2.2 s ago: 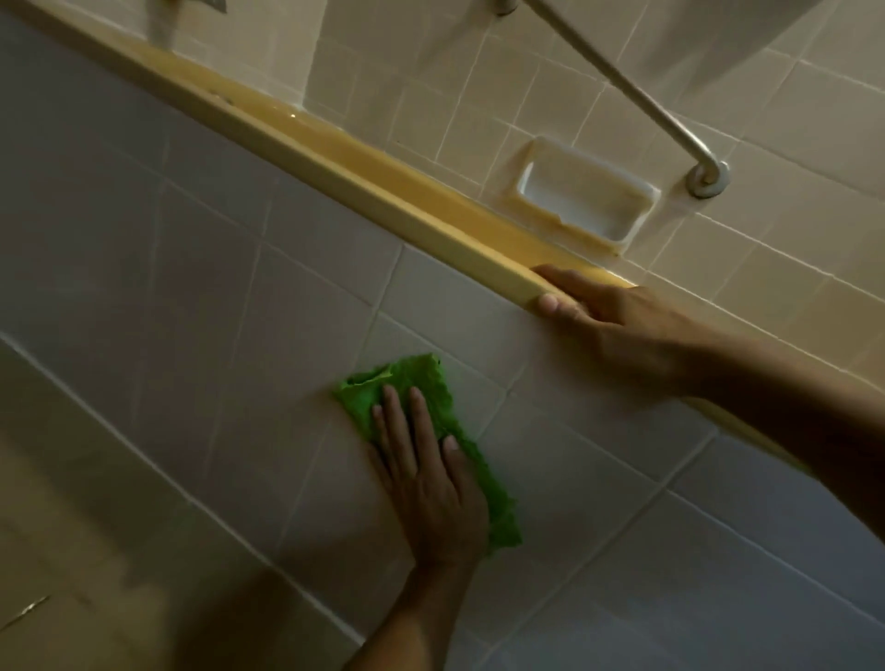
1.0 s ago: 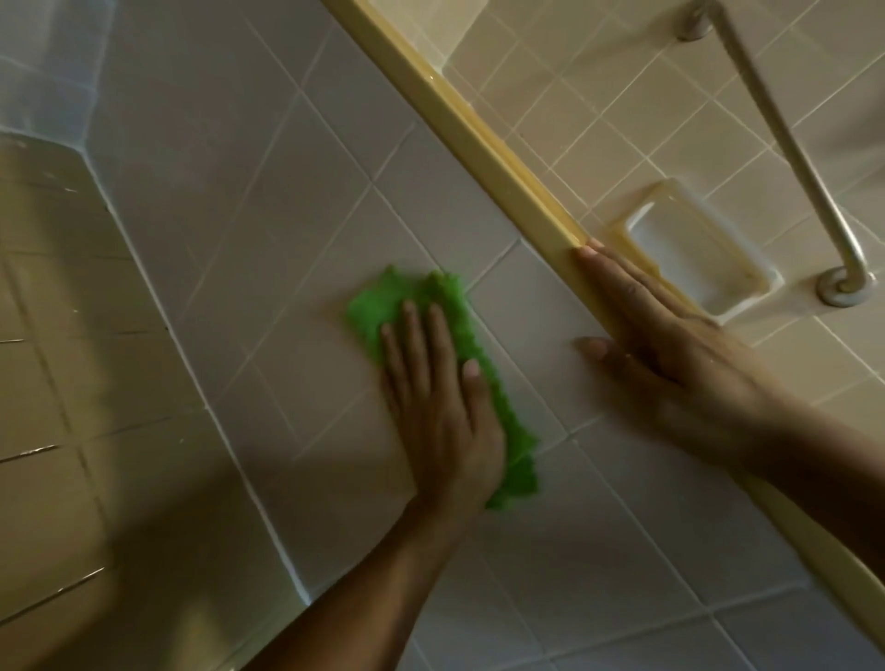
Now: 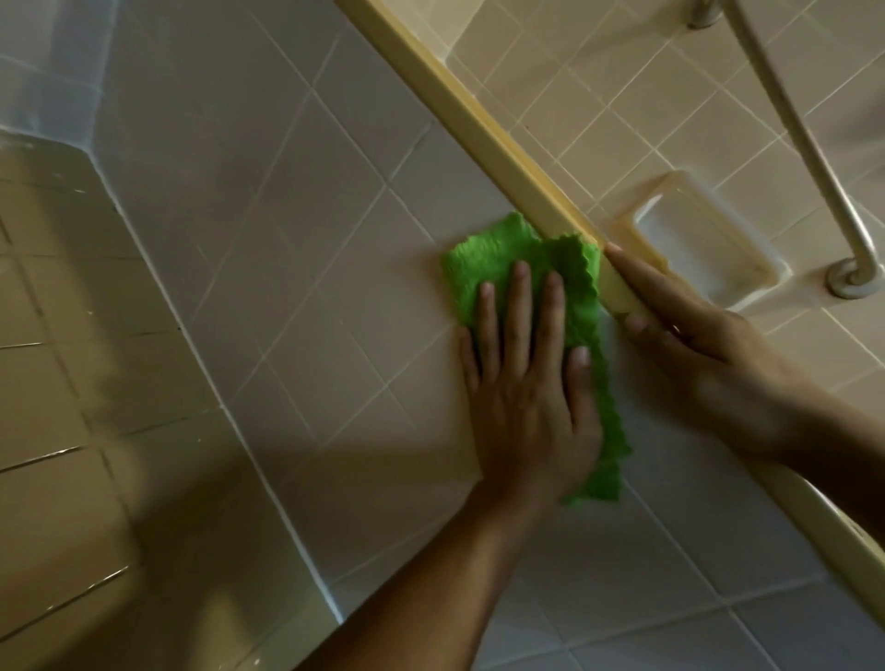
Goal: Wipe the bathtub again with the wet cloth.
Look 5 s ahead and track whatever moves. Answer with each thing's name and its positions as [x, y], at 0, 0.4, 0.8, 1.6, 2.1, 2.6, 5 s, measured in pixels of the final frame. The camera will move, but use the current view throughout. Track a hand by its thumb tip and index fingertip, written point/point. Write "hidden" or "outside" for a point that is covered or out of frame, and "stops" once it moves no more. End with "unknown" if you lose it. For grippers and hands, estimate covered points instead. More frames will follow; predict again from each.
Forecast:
green cloth: [411, 341] [392, 330] [298, 458] [459, 361] [464, 203] [354, 167] hidden

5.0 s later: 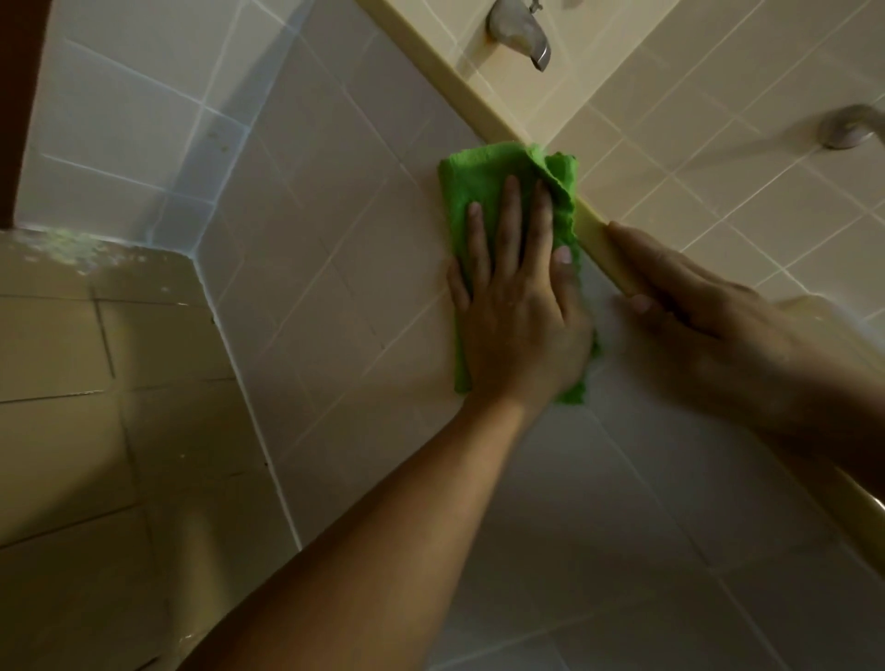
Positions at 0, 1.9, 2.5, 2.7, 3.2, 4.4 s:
green cloth: hidden [477, 256] [327, 252] [288, 302] [260, 383] [418, 102]

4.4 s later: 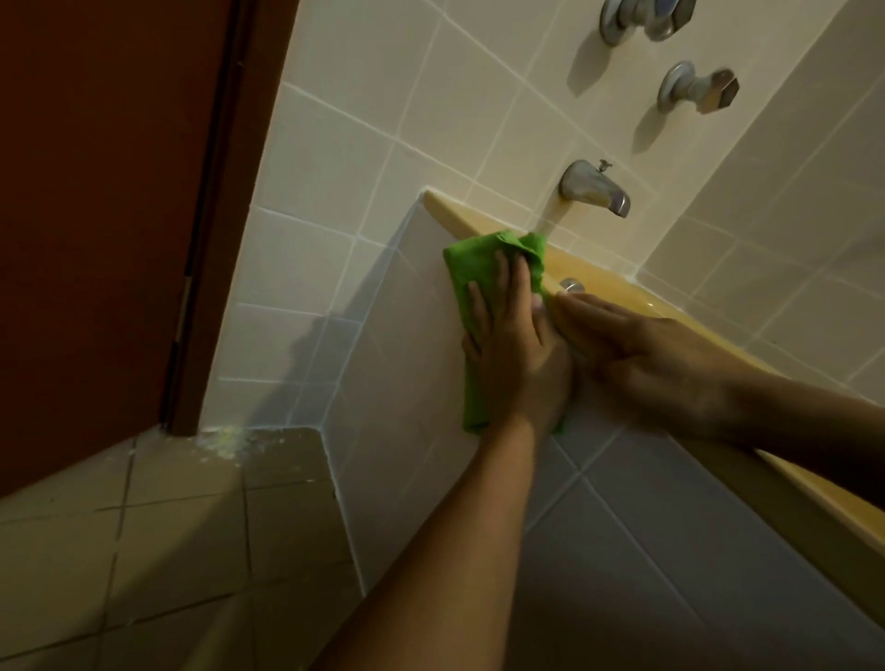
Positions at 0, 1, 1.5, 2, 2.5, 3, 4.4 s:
green cloth: [498, 315] [398, 366] [355, 501] [407, 516] [420, 445] [460, 316] [376, 368]
left hand: [540, 298]/[515, 248] [414, 352]/[401, 324] [375, 490]/[351, 472] [395, 503]/[393, 479] [425, 428]/[421, 394] [464, 296]/[462, 250] [366, 346]/[356, 323]
right hand: [590, 364]/[545, 289] [497, 298]/[471, 239] [487, 299]/[473, 228] [488, 292]/[475, 228] [485, 290]/[471, 229] [504, 264]/[470, 230] [494, 269]/[461, 225]

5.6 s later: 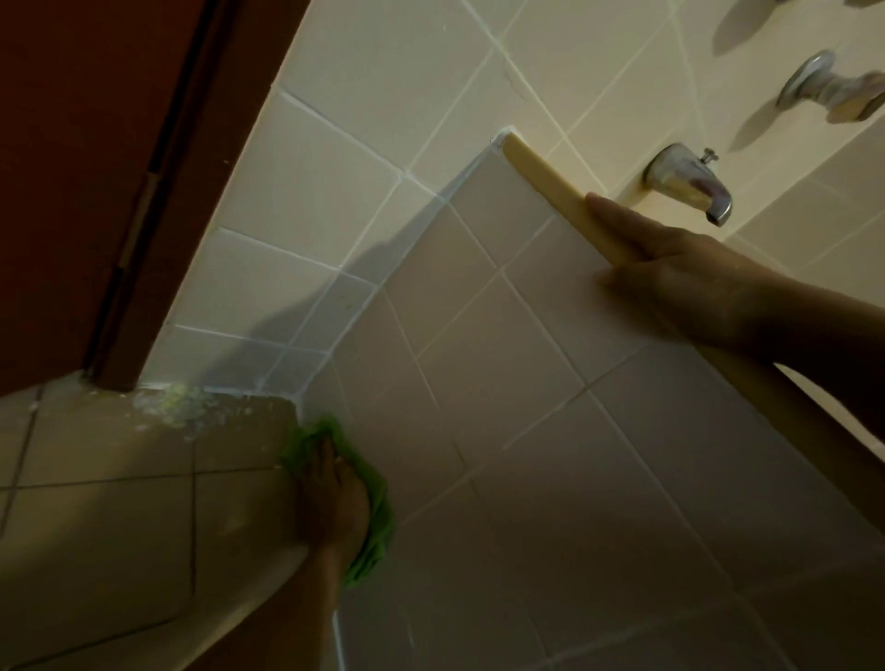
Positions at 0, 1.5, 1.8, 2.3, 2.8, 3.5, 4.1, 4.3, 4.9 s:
green cloth: [346, 491] [575, 333] [591, 343] [607, 390] [653, 526] [747, 636] [502, 566] [448, 573] [464, 591]
left hand: [335, 456]/[321, 437] [579, 314]/[559, 250] [588, 291]/[589, 225] unknown
right hand: [610, 267]/[584, 192] [662, 268]/[642, 229] [703, 297]/[679, 257] [767, 378]/[760, 295] [818, 469]/[797, 432] outside [728, 575]/[643, 438] [620, 497]/[621, 484] [616, 546]/[603, 540]

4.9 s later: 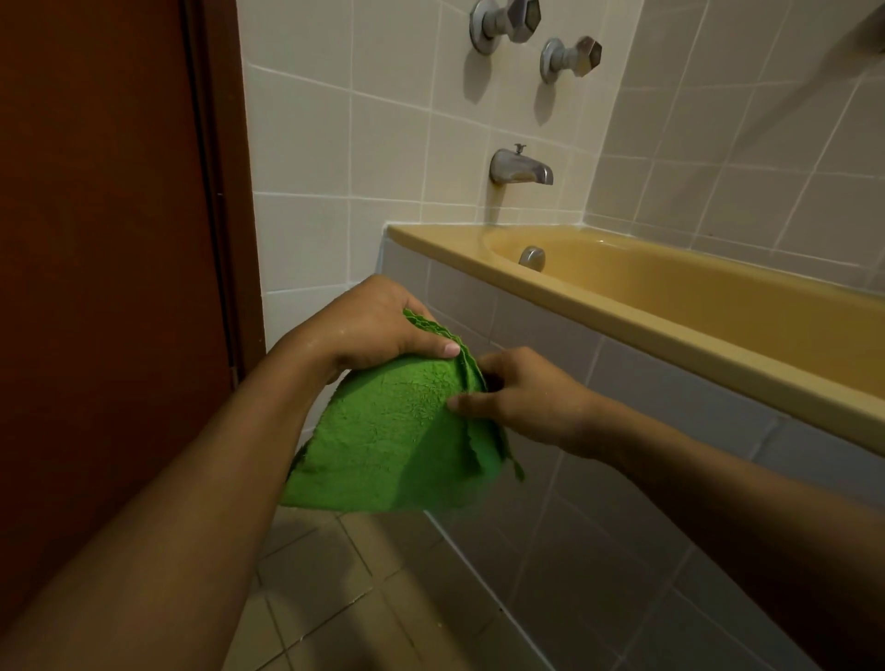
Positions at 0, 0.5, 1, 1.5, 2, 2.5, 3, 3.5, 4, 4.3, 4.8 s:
green cloth: [401, 432] [488, 410] [415, 403] [469, 370] [448, 359] [486, 378] [475, 385] [475, 370] [509, 356] [483, 364] [531, 347]
left hand: [462, 350]/[449, 347] [445, 370]/[454, 373] [445, 337]/[444, 324] [371, 317]/[391, 311] [402, 282]/[430, 285] [395, 325]/[402, 306] [407, 311]/[425, 308] [438, 308]/[457, 286] [480, 316]/[461, 305] [472, 304]/[483, 298] [520, 355]/[517, 334]
right hand: [452, 398]/[454, 399] [523, 370]/[516, 383] [475, 339]/[471, 341] [509, 281]/[506, 305] [499, 268]/[502, 274] [539, 289]/[545, 295] [512, 299]/[494, 304] [483, 298]/[480, 302] [508, 274]/[504, 288] [532, 299]/[542, 287] [551, 280]/[555, 285]

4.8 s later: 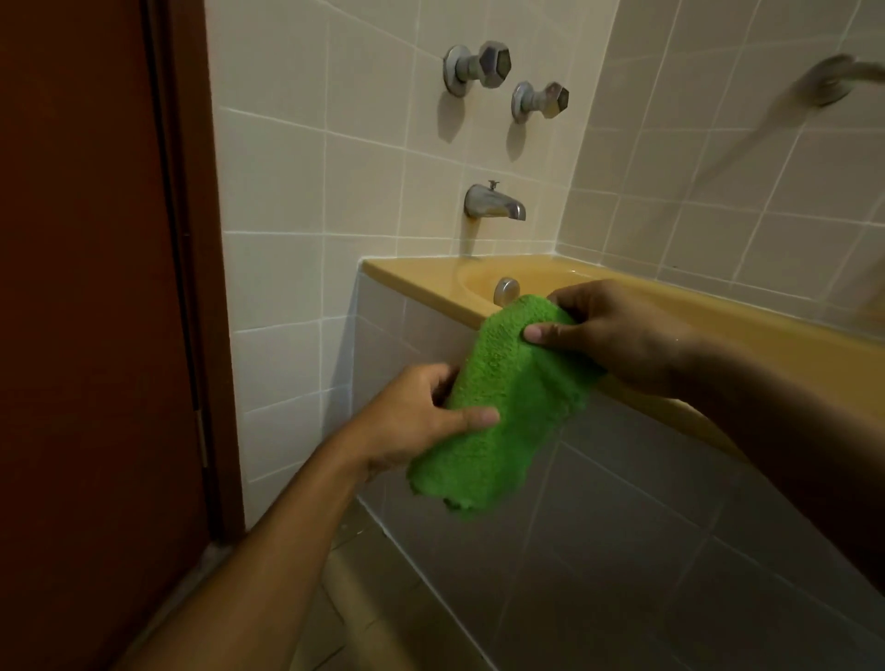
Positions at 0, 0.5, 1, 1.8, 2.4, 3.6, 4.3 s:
green cloth: [505, 401] [676, 370] outside hidden hidden hidden hidden
left hand: [494, 411]/[490, 385] [617, 339]/[622, 317] outside unknown
right hand: [523, 337]/[527, 338] [785, 365]/[754, 301] outside unknown

